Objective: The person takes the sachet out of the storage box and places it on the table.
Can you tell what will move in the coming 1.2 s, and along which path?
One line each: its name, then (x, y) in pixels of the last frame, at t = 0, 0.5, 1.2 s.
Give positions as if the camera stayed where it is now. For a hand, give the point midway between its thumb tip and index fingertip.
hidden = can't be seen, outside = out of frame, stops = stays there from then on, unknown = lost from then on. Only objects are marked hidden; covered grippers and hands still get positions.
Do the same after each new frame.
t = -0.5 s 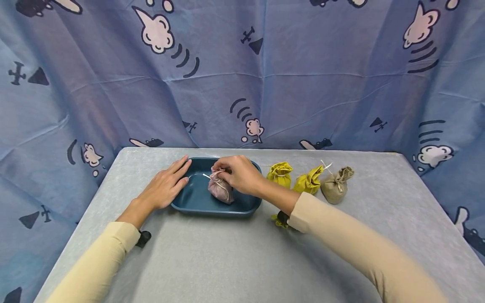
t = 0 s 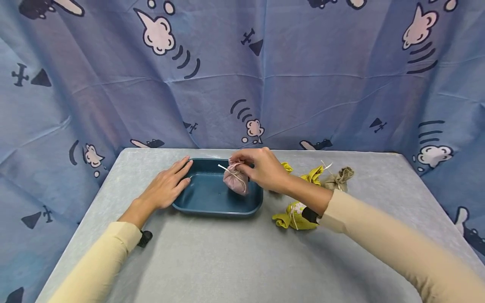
pink drawstring sachet: (236, 178) (268, 178) (309, 194)
right hand: (241, 166) (277, 163) (324, 180)

